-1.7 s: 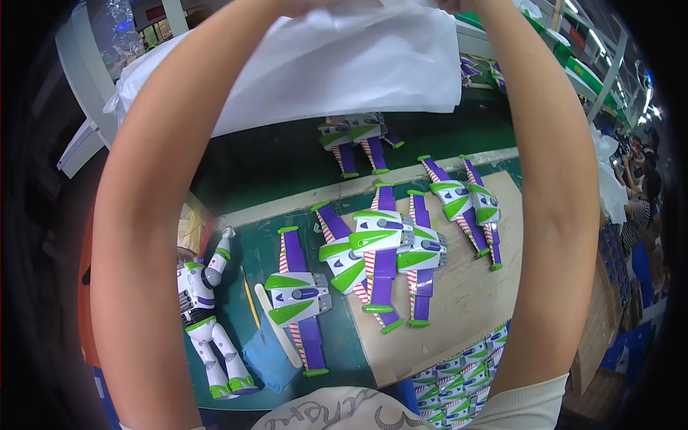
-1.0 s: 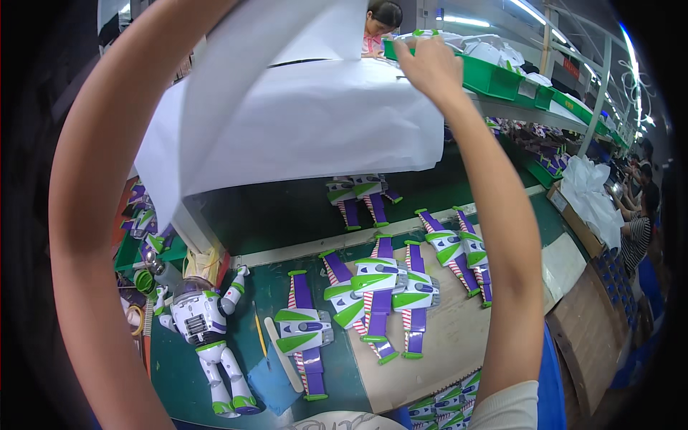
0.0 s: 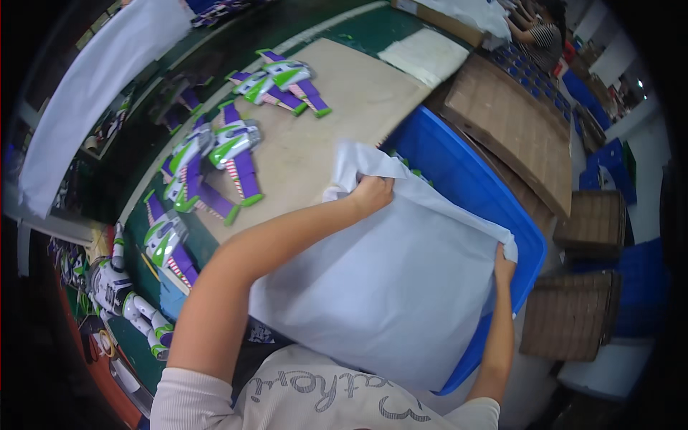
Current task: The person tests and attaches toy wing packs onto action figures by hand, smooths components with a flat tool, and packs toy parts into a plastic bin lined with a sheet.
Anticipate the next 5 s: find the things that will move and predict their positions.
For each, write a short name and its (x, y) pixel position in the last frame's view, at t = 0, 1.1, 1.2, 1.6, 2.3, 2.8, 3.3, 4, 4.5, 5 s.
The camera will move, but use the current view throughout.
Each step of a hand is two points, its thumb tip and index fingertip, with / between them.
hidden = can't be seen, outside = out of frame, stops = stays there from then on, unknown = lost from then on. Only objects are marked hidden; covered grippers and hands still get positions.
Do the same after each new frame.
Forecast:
white liner sheet: (382, 279) (415, 245) (413, 244) (412, 248) (407, 246) (372, 238) stops
toy wing pack: (188, 156) (188, 156) (188, 156) (188, 156) (188, 156) (188, 156) (188, 154) (134, 305) (97, 284) (126, 312)
left hand: (375, 195)/(390, 182) (348, 248)/(355, 204) (331, 248)/(348, 204) (338, 236)/(347, 219) (332, 255)/(322, 247) (371, 256)/(360, 257) (198, 188)/(206, 182) (96, 337)/(115, 350) (110, 357)/(110, 328) (122, 339)/(122, 327)
right hand: (502, 245)/(507, 242) (479, 263)/(507, 264) (449, 286)/(475, 273) (416, 314)/(439, 289) (465, 263)/(483, 256) (398, 252)/(407, 235) (242, 145)/(239, 138) (108, 291)/(108, 272) (84, 316)/(86, 297) (115, 326)/(97, 305)

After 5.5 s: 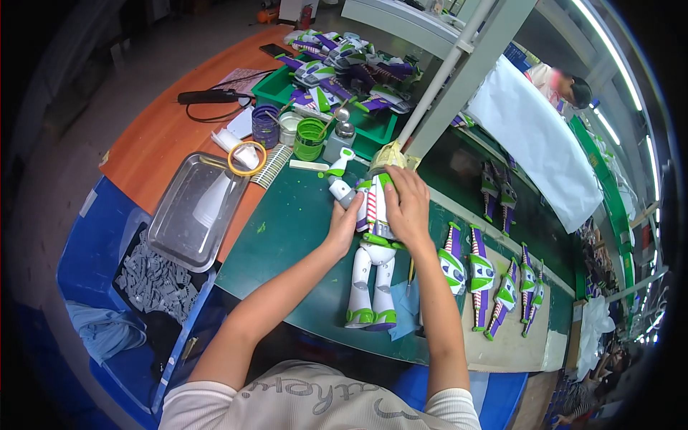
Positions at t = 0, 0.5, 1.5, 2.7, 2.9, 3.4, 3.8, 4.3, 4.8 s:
toy wing pack: (378, 210) (380, 206) (384, 202) (382, 201) (394, 202) (373, 197) (371, 199) (369, 194) (380, 204)
flat white nail file: (428, 290) (428, 290) (428, 290) (455, 247) (449, 234) (442, 220) (441, 225) (461, 231) (452, 265)
left hand: (357, 195)/(357, 190) (332, 189)/(341, 184) (380, 208)/(376, 180) (384, 211)/(378, 185) (406, 225)/(403, 191) (421, 229)/(429, 211) (422, 229)/(428, 214) (419, 230)/(426, 214) (395, 214)/(374, 171)
right hand: (389, 191)/(390, 170) (395, 185)/(393, 172) (439, 215)/(433, 202) (446, 250)/(457, 238) (440, 241)/(447, 227) (431, 237)/(439, 218) (435, 237)/(438, 221) (447, 241)/(454, 227) (427, 224)/(429, 210)

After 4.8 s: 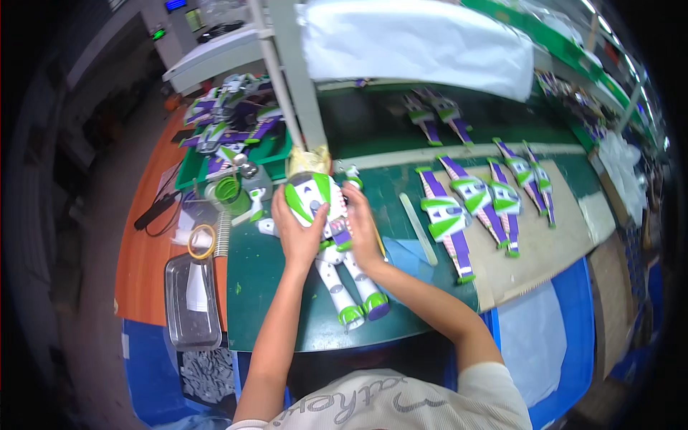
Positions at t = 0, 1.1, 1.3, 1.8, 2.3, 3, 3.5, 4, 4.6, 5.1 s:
toy wing pack: (315, 206) (466, 305) (463, 301) hidden hidden hidden hidden hidden hidden hidden
toy wing pack: (445, 218) (445, 218) (444, 216) (421, 252) (376, 275) (322, 239) (322, 212) (318, 205) (320, 203) (310, 211)
left hand: (324, 209)/(282, 188) (446, 258)/(444, 264) (449, 257)/(448, 258) (370, 294)/(371, 300) (272, 258)/(275, 288) (282, 258)/(296, 244) (293, 211)/(295, 207) (269, 224)/(276, 212) (300, 218)/(300, 201) (306, 233)/(279, 219)
right hand: (354, 198)/(351, 184) (486, 287)/(486, 285) (483, 285)/(484, 283) (536, 247)/(536, 239) (392, 275)/(387, 241) (317, 243)/(322, 208) (309, 193)/(303, 175) (307, 183)/(305, 166) (343, 161)/(338, 149) (350, 217)/(353, 200)

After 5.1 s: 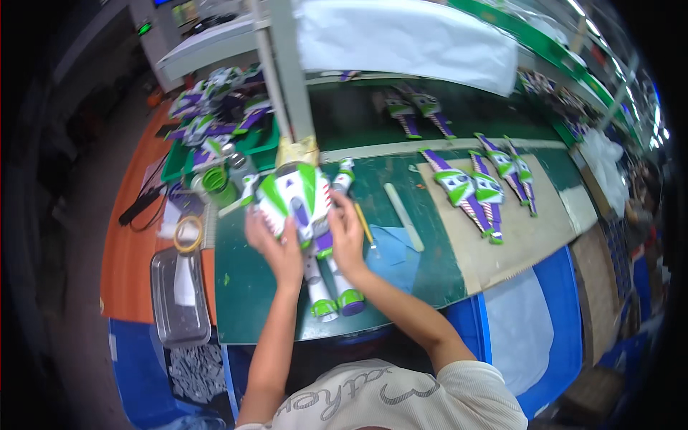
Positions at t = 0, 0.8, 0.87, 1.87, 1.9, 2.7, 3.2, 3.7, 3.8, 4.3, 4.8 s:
toy wing pack: (296, 202) (466, 286) (485, 295) (492, 315) stops
toy wing pack: (456, 186) (456, 186) (456, 186) (422, 234) (417, 243) (329, 261) (289, 265) (287, 214) (291, 214) (290, 202) (290, 200)
left hand: (293, 224)/(265, 211) (478, 311)/(454, 270) (483, 326)/(479, 284) (370, 258)/(372, 259) (362, 259)/(366, 262) (263, 259)/(287, 238) (247, 246)/(270, 248) (255, 230)/(270, 221) (264, 212)/(274, 206) (287, 208)/(283, 200) (269, 199)/(266, 183)
right hand: (337, 207)/(339, 191) (506, 293)/(490, 275) (517, 296)/(503, 281) (528, 265)/(531, 258) (521, 255)/(522, 248) (330, 245)/(329, 226) (292, 285)/(291, 244) (290, 190)/(283, 168) (289, 190)/(281, 171) (291, 176)/(289, 157) (293, 176)/(294, 155)

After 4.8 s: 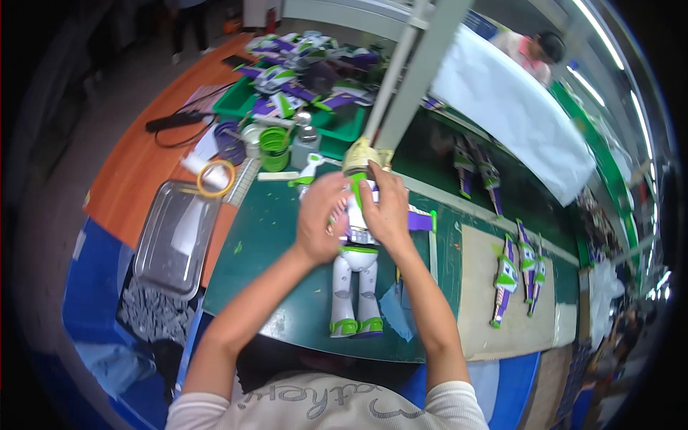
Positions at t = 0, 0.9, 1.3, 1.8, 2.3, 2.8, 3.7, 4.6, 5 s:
toy wing pack: (360, 210) (394, 268) (428, 323) (478, 396) (418, 397) (463, 407) hidden hidden hidden
toy wing pack: (463, 161) (463, 161) (463, 161) (463, 161) (463, 161) (463, 161) (458, 155) (375, 272) (343, 291)
toy wing pack: (489, 174) (489, 174) (489, 174) (489, 174) (489, 174) (489, 174) (481, 163) (467, 255) (467, 255)
left hand: (340, 198)/(344, 180) (391, 295)/(361, 252) (427, 337)/(411, 286) (438, 401)/(462, 378) (440, 306)/(441, 283) (451, 195)/(439, 184) (462, 181)/(460, 179) (302, 253)/(292, 275) (264, 240)/(290, 256)
right hand: (369, 185)/(377, 164) (427, 286)/(428, 265) (470, 336)/(489, 315) (493, 390)/(488, 381) (426, 396)/(437, 394) (514, 351)/(522, 346) (481, 181)/(491, 180) (454, 239)/(437, 245) (345, 296)/(344, 262)

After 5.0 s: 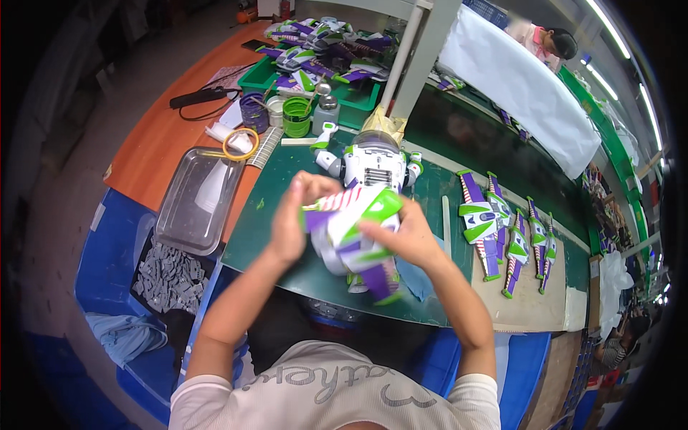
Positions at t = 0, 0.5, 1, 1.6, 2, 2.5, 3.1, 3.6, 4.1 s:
toy wing pack: (360, 228) (356, 214) (348, 215) (368, 175) (370, 170) (372, 165) (378, 163) (382, 162) (484, 337)
left hand: (289, 176)/(312, 194) (295, 180)/(331, 172) (318, 182)/(334, 199) (342, 190)/(353, 190) (345, 160)/(347, 159) (349, 166)/(348, 158) (381, 174)/(382, 148) (365, 172)/(343, 150) (460, 337)/(467, 297)
right hand: (362, 231)/(361, 204) (352, 236)/(372, 197) (344, 231)/(359, 197) (378, 165)/(388, 141) (380, 150)/(377, 133) (385, 142)/(387, 132) (391, 142)/(396, 128) (409, 171)/(417, 161) (507, 332)/(496, 319)

